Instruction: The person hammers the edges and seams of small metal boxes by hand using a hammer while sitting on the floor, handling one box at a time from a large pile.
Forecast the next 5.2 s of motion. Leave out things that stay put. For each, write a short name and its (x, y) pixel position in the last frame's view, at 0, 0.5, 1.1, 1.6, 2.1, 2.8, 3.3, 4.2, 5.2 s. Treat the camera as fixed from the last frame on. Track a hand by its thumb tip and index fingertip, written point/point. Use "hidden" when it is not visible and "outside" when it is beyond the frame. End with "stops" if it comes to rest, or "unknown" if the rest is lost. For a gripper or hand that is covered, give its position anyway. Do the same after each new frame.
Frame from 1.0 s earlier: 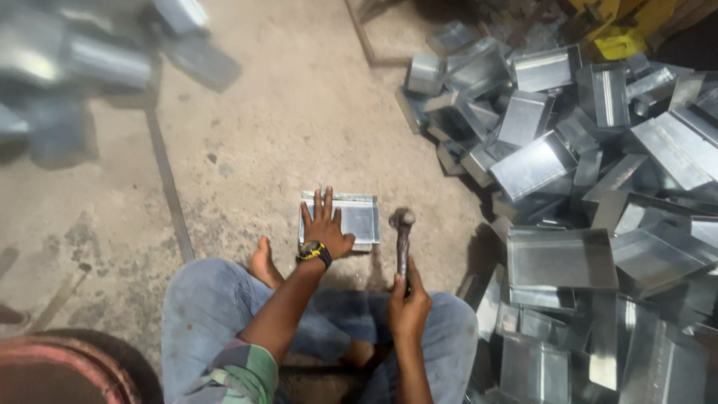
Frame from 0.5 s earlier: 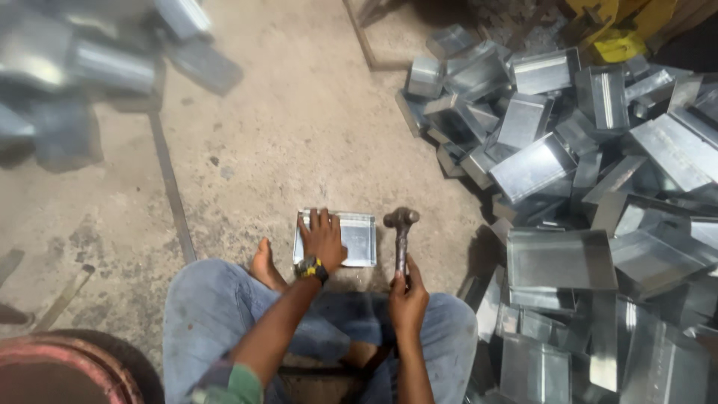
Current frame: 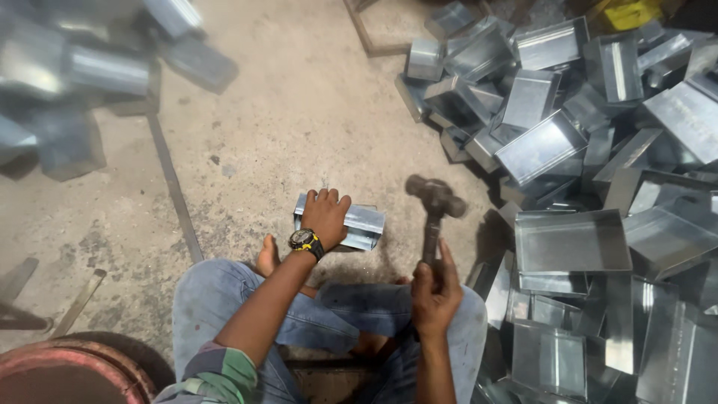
ball-peen hammer: (432, 230) (409, 239) (408, 233) (423, 237) (394, 243) (405, 215) (421, 224) (435, 238) (389, 232)
left hand: (341, 220)/(342, 208) (343, 225)/(338, 210) (346, 227)/(339, 208) (307, 233)/(289, 210) (320, 223)/(318, 209) (327, 200)/(327, 197) (320, 212)/(313, 192) (334, 224)/(337, 213) (300, 229)/(296, 206)
right hand: (422, 267)/(442, 244) (408, 271)/(418, 247) (405, 267)/(413, 245) (404, 277)/(424, 253) (387, 280)/(401, 255) (401, 258)/(413, 231) (414, 263)/(429, 238) (423, 278)/(436, 256) (384, 271)/(394, 250)

